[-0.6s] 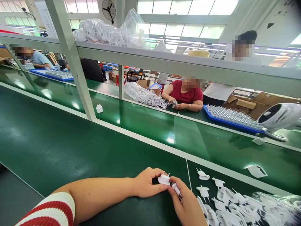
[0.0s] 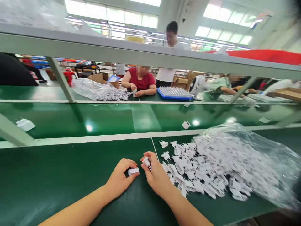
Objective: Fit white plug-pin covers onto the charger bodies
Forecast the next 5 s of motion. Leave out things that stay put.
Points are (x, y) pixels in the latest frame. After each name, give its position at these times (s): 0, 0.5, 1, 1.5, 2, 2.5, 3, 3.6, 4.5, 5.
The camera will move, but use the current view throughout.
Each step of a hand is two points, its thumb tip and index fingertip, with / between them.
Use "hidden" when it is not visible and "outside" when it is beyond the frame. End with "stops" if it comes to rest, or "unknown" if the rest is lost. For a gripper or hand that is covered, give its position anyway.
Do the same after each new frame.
white plug-pin cover: (147, 163) (220, 170) (189, 174) (182, 172) (171, 168) (142, 163) (140, 162) (125, 167) (124, 168) (120, 163)
white plug-pin cover: (134, 171) (134, 170) (134, 170) (134, 170) (134, 170) (134, 170) (134, 170) (134, 170) (140, 163) (143, 160)
white charger body: (186, 125) (186, 125) (186, 125) (177, 122) (130, 155) (125, 176) (135, 170) (127, 170) (127, 171) (122, 176)
left hand: (137, 172)/(137, 170) (129, 152)/(128, 150) (167, 123)/(164, 119) (176, 128)/(174, 124) (125, 154)/(126, 144) (125, 181)/(129, 172) (136, 176)/(138, 170) (134, 174)/(135, 169) (135, 174)/(134, 169) (131, 177)/(134, 163)
right hand: (145, 165)/(143, 157) (140, 168)/(140, 154) (129, 178)/(130, 170) (128, 177)/(130, 175) (150, 156)/(142, 157) (143, 159)/(141, 160) (143, 163)/(141, 159) (137, 168)/(130, 165) (137, 166)/(134, 162) (143, 165)/(140, 155)

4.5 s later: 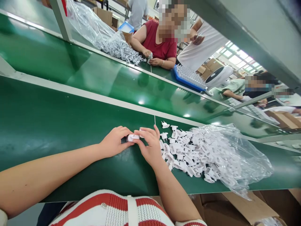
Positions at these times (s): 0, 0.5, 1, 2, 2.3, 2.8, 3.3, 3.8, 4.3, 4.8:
white plug-pin cover: (134, 137) (140, 132) (140, 132) (115, 144) hidden (189, 127) (131, 77) (135, 68) stops
white plug-pin cover: (140, 134) (143, 132) (142, 133) (141, 134) (141, 134) (140, 134) (140, 134) (140, 133) (133, 139) (130, 146)
white charger body: (132, 139) (144, 148) (140, 151) (103, 166) hidden (159, 133) (128, 83) (127, 77) stops
left hand: (134, 143)/(134, 138) (140, 147)/(142, 135) (135, 145)/(148, 138) (115, 123)/(137, 162) (121, 119)/(134, 130) (120, 115)/(123, 113) (112, 82)/(107, 79) (117, 100)/(101, 86) (135, 144)/(135, 138) (132, 147)/(127, 149)
right hand: (139, 136)/(137, 132) (142, 137)/(141, 128) (142, 138)/(138, 130) (142, 137)/(139, 130) (143, 138)/(138, 130) (143, 139)/(139, 132) (143, 139)/(139, 133) (144, 138)/(139, 131) (136, 143)/(132, 137) (136, 149)/(130, 141)

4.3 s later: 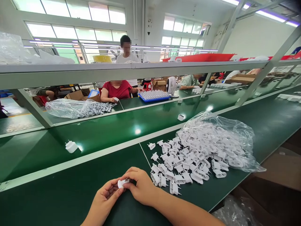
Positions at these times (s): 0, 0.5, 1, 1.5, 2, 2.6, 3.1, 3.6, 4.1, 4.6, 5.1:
white plug-pin cover: (123, 183) (122, 192) (122, 192) (122, 191) (125, 187) hidden hidden (129, 176) (122, 177) (124, 177) (114, 193)
white charger body: (181, 117) (181, 117) (181, 117) (181, 117) (181, 117) (181, 117) (154, 131) (107, 189) (112, 191) (113, 190) (107, 198)
left hand: (124, 188)/(124, 181) (123, 193)/(121, 198) (122, 193)/(124, 199) (121, 193)/(124, 197) (119, 156)/(118, 162) (162, 121)/(159, 121) (149, 129)/(148, 129) (115, 183)/(114, 177) (120, 198)/(121, 187) stops
right hand: (126, 185)/(119, 182) (121, 193)/(119, 187) (120, 191)/(120, 187) (120, 190)/(121, 186) (124, 193)/(121, 186) (121, 201)/(125, 194) (130, 186)/(128, 179) (129, 174)/(126, 170) (125, 181)/(122, 177) (126, 182)/(124, 172) (119, 192)/(112, 191)

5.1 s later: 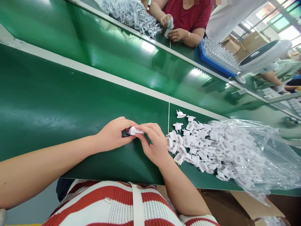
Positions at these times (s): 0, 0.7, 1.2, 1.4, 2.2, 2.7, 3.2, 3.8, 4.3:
white plug-pin cover: (135, 131) (134, 131) (136, 130) (133, 131) (132, 130) (132, 131) (135, 131) (131, 115) (141, 117)
white charger body: (130, 132) (127, 132) (129, 132) (127, 131) (125, 131) (126, 132) (127, 132) (140, 132) (150, 130)
left hand: (135, 136)/(140, 130) (135, 136)/(139, 132) (135, 136)/(139, 132) (134, 135)/(139, 132) (134, 136)/(139, 132) (135, 136)/(140, 132) (135, 135)/(139, 131) (135, 127)/(136, 118) (131, 139)/(135, 110)
right hand: (139, 133)/(135, 129) (139, 132)/(133, 129) (142, 132)/(136, 129) (141, 132)/(135, 129) (141, 131)/(133, 130) (139, 131)/(133, 129) (134, 130)/(133, 130) (131, 138)/(143, 115) (138, 141)/(148, 120)

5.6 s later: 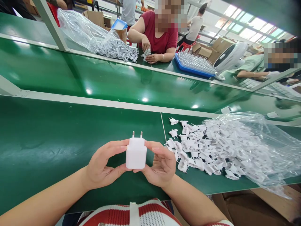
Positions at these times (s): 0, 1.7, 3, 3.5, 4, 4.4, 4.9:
white charger body: (136, 157) (102, 171) (7, 75) stops
white charger body: (273, 115) (273, 115) (273, 115) (273, 115) (273, 115) (184, 100) (148, 122)
left hand: (128, 165)/(129, 148) (126, 137)/(129, 139) unknown
right hand: (135, 168)/(154, 150) (130, 153)/(132, 139) (219, 139)/(234, 139) (210, 132)/(220, 129) (204, 128)/(218, 122) (185, 102)/(188, 99) (148, 124)/(149, 118)

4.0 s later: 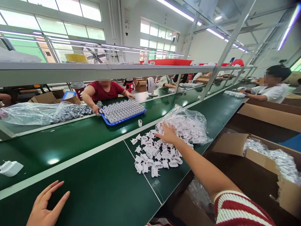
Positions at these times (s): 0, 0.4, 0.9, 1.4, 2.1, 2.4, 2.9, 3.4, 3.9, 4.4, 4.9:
white charger body: (140, 123) (136, 123) (114, 156) (103, 181) (99, 183) (100, 182) (102, 183) (99, 188) (98, 189) (99, 185) (93, 193)
white plug-pin cover: hidden hidden hidden hidden (113, 157) (107, 168) (108, 168) (96, 183) (96, 185) (98, 182) (94, 200)
right hand: (154, 134)/(160, 125) (132, 125)/(134, 122) (110, 157)/(111, 152) (116, 164)/(114, 156) (111, 161)/(112, 154) (107, 167)/(104, 162) (108, 167)/(109, 163) (100, 180)/(96, 182) (100, 181)/(96, 184) (98, 190)/(96, 174) (102, 189)/(90, 185)

